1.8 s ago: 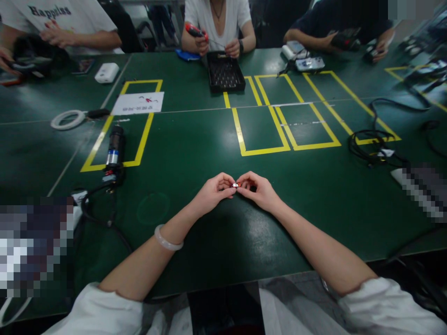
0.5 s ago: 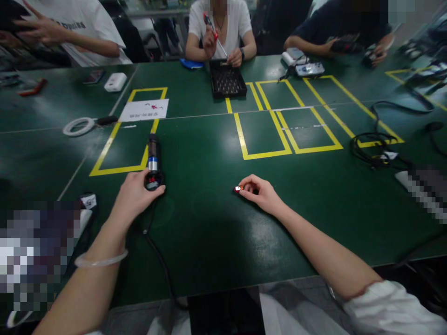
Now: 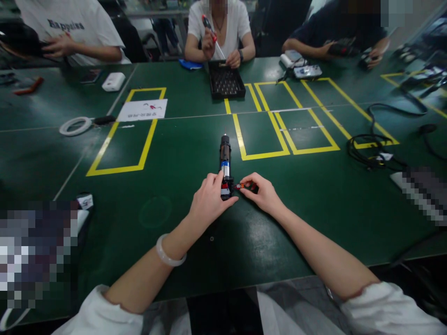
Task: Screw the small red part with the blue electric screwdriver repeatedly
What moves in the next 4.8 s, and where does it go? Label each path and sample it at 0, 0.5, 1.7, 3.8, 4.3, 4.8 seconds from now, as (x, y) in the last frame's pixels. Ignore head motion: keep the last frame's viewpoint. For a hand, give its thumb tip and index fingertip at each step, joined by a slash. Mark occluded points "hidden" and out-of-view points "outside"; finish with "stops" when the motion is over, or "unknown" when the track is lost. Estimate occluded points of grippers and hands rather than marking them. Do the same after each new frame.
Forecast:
blue and black electric screwdriver: (226, 167) (228, 168) (140, 154) (121, 157) stops
small red part: (239, 187) (239, 187) hidden (130, 177) stops
left hand: (234, 198)/(224, 173) (240, 198)/(230, 171) (153, 174)/(145, 159) unknown

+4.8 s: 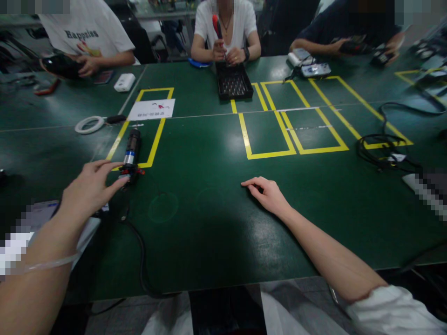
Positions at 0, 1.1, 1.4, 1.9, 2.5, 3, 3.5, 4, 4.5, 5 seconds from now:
blue and black electric screwdriver: (131, 154) (131, 154) (131, 154) (131, 154) (131, 154) (132, 154) (173, 158) (231, 165) (234, 164) (232, 161)
small red part: (140, 172) (240, 188) (238, 188) (238, 189) (239, 192) (242, 188) (241, 186) stops
left hand: (127, 178)/(119, 165) (240, 193)/(241, 189) (238, 194)/(239, 188) (237, 194)/(237, 190) (233, 194)/(235, 189) (146, 173)/(126, 164) unknown
right hand: (250, 187)/(242, 186) (246, 196)/(240, 185) (241, 191)/(241, 190) (242, 186)/(242, 192) (242, 191)/(242, 190) (244, 192)/(240, 188) (243, 189)/(240, 184) (247, 186)/(246, 182) (246, 186)/(244, 183) (252, 186)/(247, 180)

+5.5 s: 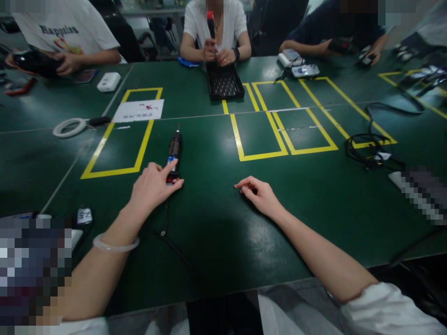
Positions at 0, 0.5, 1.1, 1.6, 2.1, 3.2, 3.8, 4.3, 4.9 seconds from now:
blue and black electric screwdriver: (173, 158) (113, 157) (111, 155) (109, 157) (109, 157) (109, 157) (109, 157) (107, 160) (161, 167)
small red part: (177, 181) (150, 178) (118, 175) (167, 164) (230, 200) (229, 197) (232, 194) stops
left hand: (183, 180)/(175, 161) (130, 170)/(108, 161) (128, 176)/(111, 175) (166, 166)/(163, 165) (230, 195)/(235, 183) (231, 203)/(228, 197) (149, 173)/(132, 153) (120, 183)/(105, 164) (178, 192)/(163, 172)
right hand: (243, 189)/(237, 188) (241, 190)/(235, 189) (241, 190)/(235, 190) (240, 191)/(234, 191) (229, 206)/(228, 200) (231, 200)/(232, 194) (235, 198)/(234, 193) stops

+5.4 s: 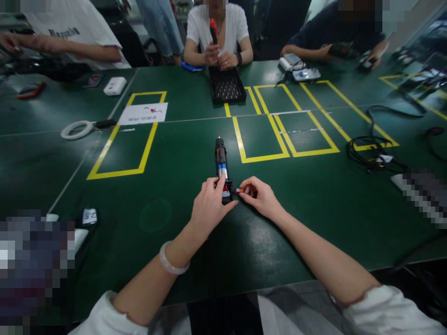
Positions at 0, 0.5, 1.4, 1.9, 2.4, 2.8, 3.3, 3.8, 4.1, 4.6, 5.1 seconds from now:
blue and black electric screwdriver: (222, 170) (224, 171) (224, 168) (208, 167) (141, 159) (113, 157) (110, 160) stops
small red part: (237, 191) (239, 190) (228, 192) (205, 194) (171, 187) (145, 181) (114, 175) (223, 188) (235, 196) stops
left hand: (233, 202)/(225, 175) (232, 205)/(228, 178) (231, 192)/(224, 169) (209, 192)/(203, 170) (152, 174)/(133, 167) (127, 170)/(105, 168) (124, 175)/(107, 174) (224, 187)/(228, 181) (236, 191)/(240, 182) (238, 193)/(235, 195) (237, 200)/(232, 193)
right hand: (241, 194)/(241, 189) (238, 193)/(238, 190) (240, 198)/(231, 188) (241, 197)/(233, 190) (240, 197)/(232, 192) (240, 197)/(233, 194) (240, 197)/(233, 195) (240, 196)/(234, 189) (236, 199)/(236, 196) stops

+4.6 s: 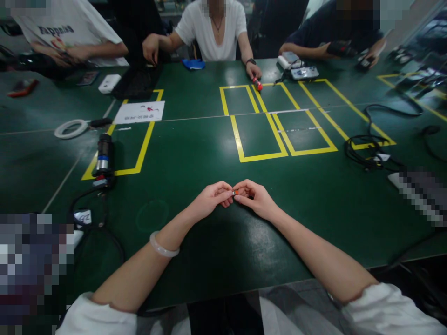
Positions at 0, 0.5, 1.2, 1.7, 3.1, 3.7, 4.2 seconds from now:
blue and black electric screwdriver: (103, 160) (103, 160) (103, 160) (103, 159) (219, 174) (220, 173) (200, 168)
small red part: (233, 193) (234, 193) (233, 194) (233, 193) (234, 193) (231, 192) (204, 190)
left hand: (235, 193)/(233, 195) (234, 200)/(230, 193) (189, 185)/(190, 169) (120, 177)/(103, 170) (239, 203)/(222, 177) (235, 195)/(225, 172) (208, 191)/(205, 170)

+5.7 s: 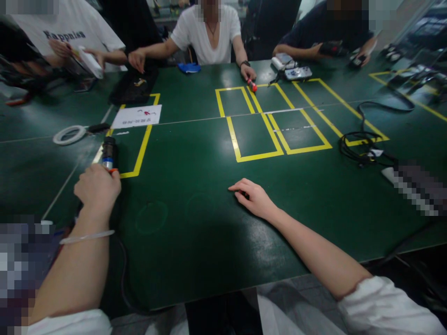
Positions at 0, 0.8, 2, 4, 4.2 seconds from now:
small red part: (114, 171) (227, 200) stops
left hand: (121, 170)/(106, 172) (228, 202)/(225, 197) (228, 203)/(226, 197) (131, 180)/(120, 171) (128, 176)/(113, 179)
right hand: (237, 195)/(228, 192) (228, 207)/(226, 202) (230, 203)/(230, 198) stops

